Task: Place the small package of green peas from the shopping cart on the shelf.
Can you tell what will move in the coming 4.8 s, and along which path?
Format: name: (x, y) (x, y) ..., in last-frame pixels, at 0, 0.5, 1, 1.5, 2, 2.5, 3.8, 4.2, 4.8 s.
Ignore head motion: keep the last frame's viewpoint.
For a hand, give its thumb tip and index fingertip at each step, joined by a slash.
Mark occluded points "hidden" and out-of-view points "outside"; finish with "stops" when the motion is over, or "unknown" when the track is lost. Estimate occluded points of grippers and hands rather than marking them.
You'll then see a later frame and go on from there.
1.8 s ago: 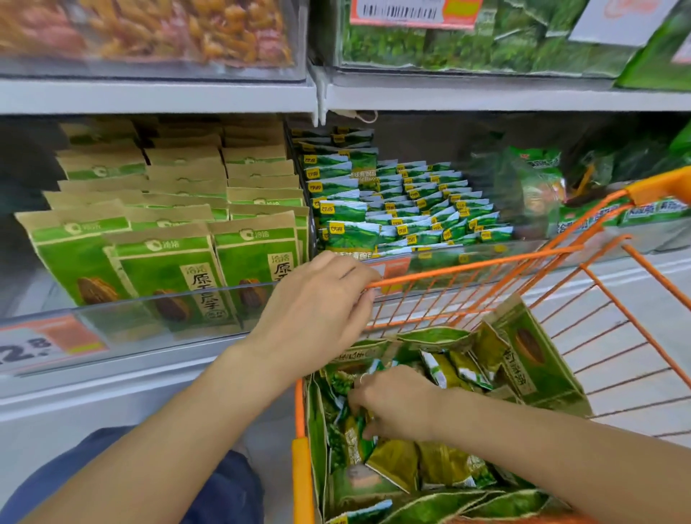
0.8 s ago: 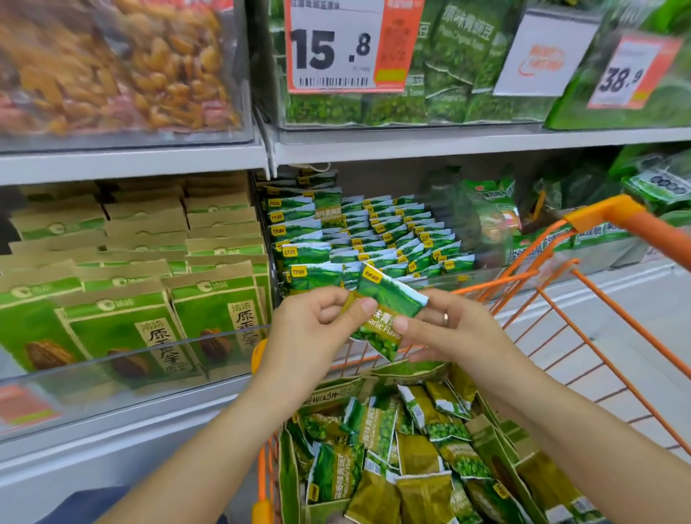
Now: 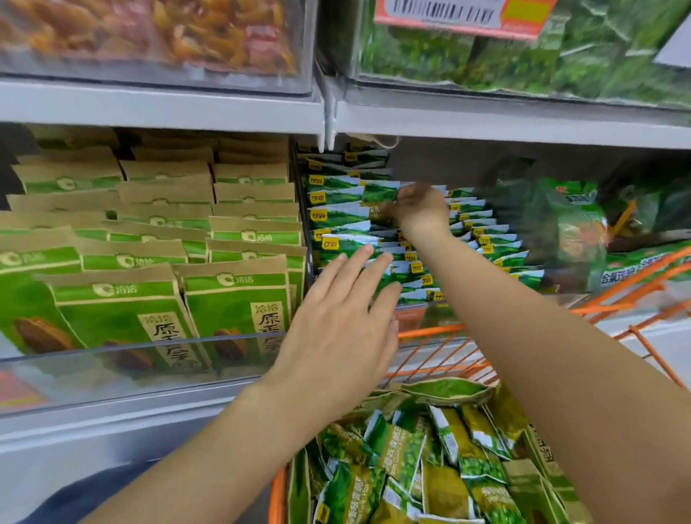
small green pea packet: hidden hidden (497, 414) (449, 381) (444, 305) (390, 204) (387, 196) stops
small green pea packet: hidden hidden hidden hidden hidden hidden hidden (453, 417) (438, 332)
left hand: (389, 318)/(383, 287) (426, 374)/(423, 367) (422, 405)/(411, 404) (465, 395)/(467, 345) (434, 325)/(418, 300) (374, 342)/(371, 283) (407, 390)/(421, 337) (467, 418)/(472, 392) (434, 345)/(430, 309)
right hand: (376, 196)/(393, 194) (457, 339)/(474, 353) (512, 411)/(502, 392) (474, 361)/(465, 348) (454, 327)/(479, 329) (390, 204)/(404, 199) (498, 413)/(501, 420) (467, 394)/(465, 383) (438, 365)/(436, 296)

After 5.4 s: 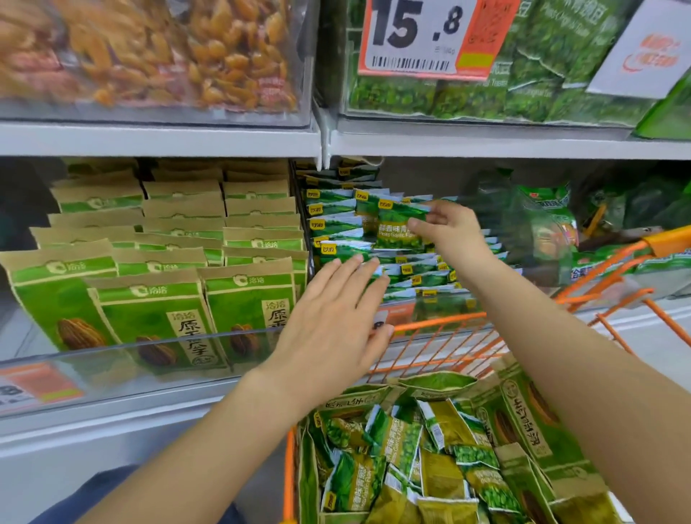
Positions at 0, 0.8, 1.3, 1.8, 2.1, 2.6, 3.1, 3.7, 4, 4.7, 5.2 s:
small green pea packet: (402, 224) (380, 227) (380, 227) (380, 227) (380, 227) hidden hidden hidden hidden hidden hidden
small green pea packet: (394, 438) (394, 438) (388, 437) (428, 395) (473, 383) (397, 233) (392, 237) (385, 243) (385, 243) (385, 243) hidden
small green pea packet: hidden hidden hidden hidden hidden hidden hidden hidden (476, 415) (468, 354) (389, 238)
left hand: (388, 325)/(374, 285) (393, 328)/(392, 319) (393, 360)/(394, 366) (459, 393)/(439, 382) (483, 389)/(461, 369) (403, 230)/(385, 202) (414, 233)/(397, 210) (437, 380)/(433, 382) (410, 375)/(486, 371) (486, 364)/(468, 360) (396, 246)/(380, 212)
right hand: (407, 219)/(423, 204) (435, 302)/(442, 321) (391, 436)/(395, 411) (437, 398)/(435, 378) (477, 357)/(472, 367) (488, 440)/(483, 406) (521, 411)/(506, 387) (491, 489)/(469, 444) (492, 390)/(481, 375) (483, 358)/(486, 346) (469, 382)/(469, 389)

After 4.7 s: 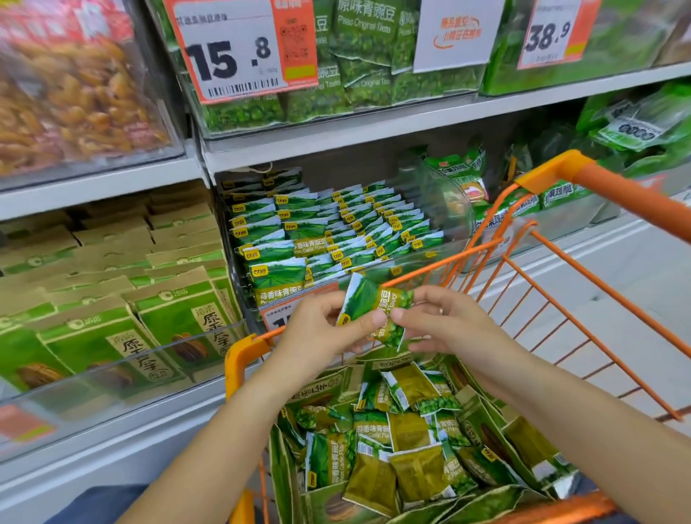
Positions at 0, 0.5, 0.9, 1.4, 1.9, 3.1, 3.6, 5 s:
small green pea packet: (376, 311) (315, 231) (315, 234) (309, 240) (309, 240) hidden hidden hidden
small green pea packet: hidden hidden hidden hidden (413, 374) (322, 243) (319, 239) (333, 252)
small green pea packet: (371, 482) (371, 482) (371, 482) (371, 482) (371, 482) (371, 482) (371, 482) (388, 358)
left hand: (387, 315)/(380, 317) (320, 236)/(303, 211) (317, 250)/(291, 227) (384, 379)/(387, 381) (405, 372)/(388, 370) (325, 242)/(312, 218) (322, 240)/(308, 241) (374, 340)/(377, 340)
right hand: (389, 312)/(395, 302) (390, 336)/(391, 342) (424, 365)/(432, 353) (484, 457)/(502, 448) (396, 339)/(401, 343) (397, 341)/(386, 289) (404, 382)/(391, 355) (376, 381)/(361, 337)

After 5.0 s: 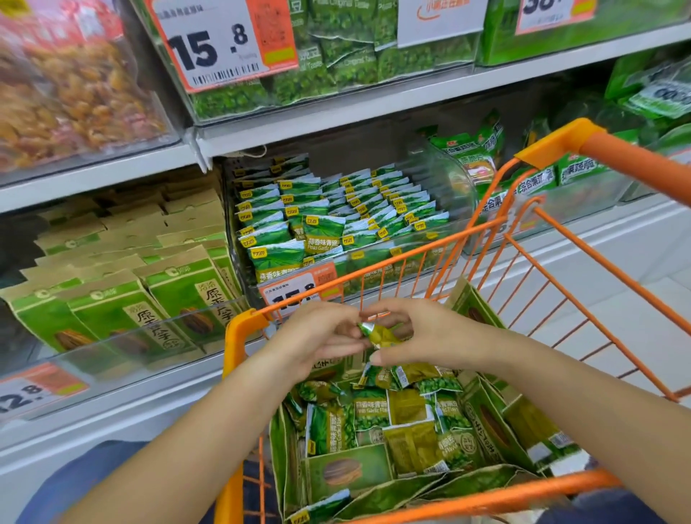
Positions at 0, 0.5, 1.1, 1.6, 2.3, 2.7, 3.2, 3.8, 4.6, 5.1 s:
small green pea packet: (380, 336) (386, 321) (378, 294) (337, 222) (320, 234) (318, 229) (318, 229) (318, 229) (318, 229) hidden
small green pea packet: hidden hidden hidden hidden hidden hidden (383, 369) (388, 297) (352, 239) (333, 243)
left hand: (366, 317)/(370, 318) (383, 313)/(375, 308) (377, 302)/(379, 267) (334, 208)/(318, 212) (315, 238)/(291, 231) (362, 334)/(352, 331) (348, 368)/(348, 365) (344, 275)/(363, 284) (340, 244)/(343, 236) (329, 240)/(323, 223)
right hand: (364, 356)/(353, 314) (374, 300)/(367, 307) (383, 292)/(392, 293) (389, 296)/(377, 295) (381, 314)/(370, 318) (415, 395)/(422, 382) (383, 357)/(383, 346) (388, 307)/(380, 290) (392, 270)/(392, 262) (389, 286)/(384, 278)

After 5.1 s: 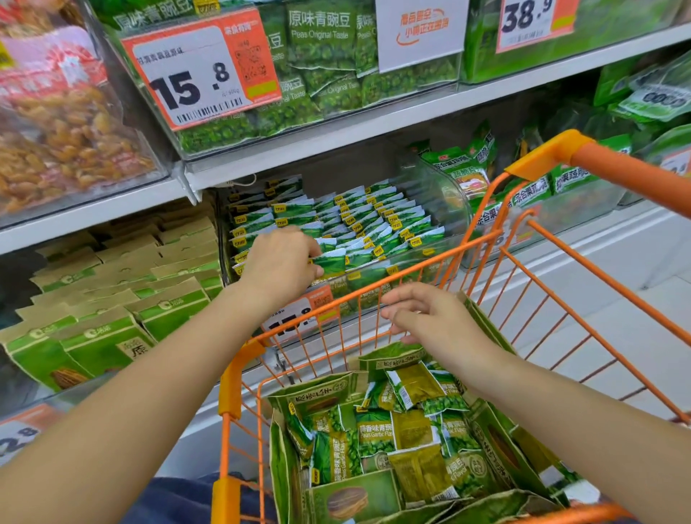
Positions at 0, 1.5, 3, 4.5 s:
small green pea packet: hidden (316, 243) (291, 246) (306, 249)
small green pea packet: (328, 265) (331, 270) (313, 266) (329, 270)
small green pea packet: (415, 385) (415, 385) (415, 385) (354, 333)
left hand: (324, 263)/(317, 245) (315, 234)/(309, 237) (265, 271)/(253, 277) (323, 308)/(339, 333)
right hand: (386, 308)/(380, 301) (380, 297)/(365, 287) (327, 264)/(334, 244) (337, 334)/(325, 325)

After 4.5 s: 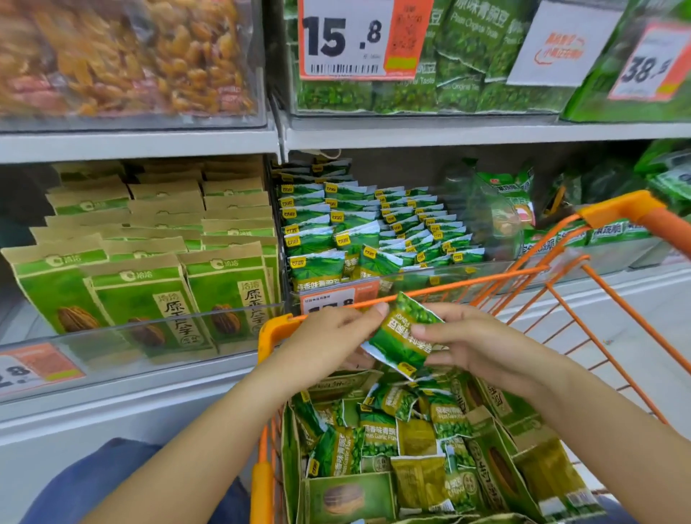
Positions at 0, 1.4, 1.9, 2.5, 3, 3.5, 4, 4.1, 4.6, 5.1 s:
small green pea packet: (403, 335) (374, 177) (364, 170) stops
small green pea packet: hidden hidden hidden (413, 376) (421, 255) (380, 178) (377, 183) stops
small green pea packet: (417, 436) (417, 436) (417, 436) (417, 436) (417, 436) (417, 436) (417, 436) (417, 436) (417, 441) (404, 386)
left hand: (390, 305)/(396, 334) (381, 157)/(378, 154) (400, 368)/(389, 359) (415, 374)/(412, 337) (419, 280)/(399, 282) (362, 260)/(348, 239) (367, 259)/(356, 233) (378, 268)/(371, 245) (378, 374)/(365, 368) (387, 332)/(390, 333)
right hand: (402, 335)/(383, 322) (460, 246)/(461, 276) (431, 347)/(434, 343) (413, 371)/(417, 361) (420, 267)/(415, 258) (382, 186)/(392, 180) (401, 170)/(405, 165) (410, 189)/(407, 192) (420, 467)/(423, 413) (398, 389)/(422, 387)

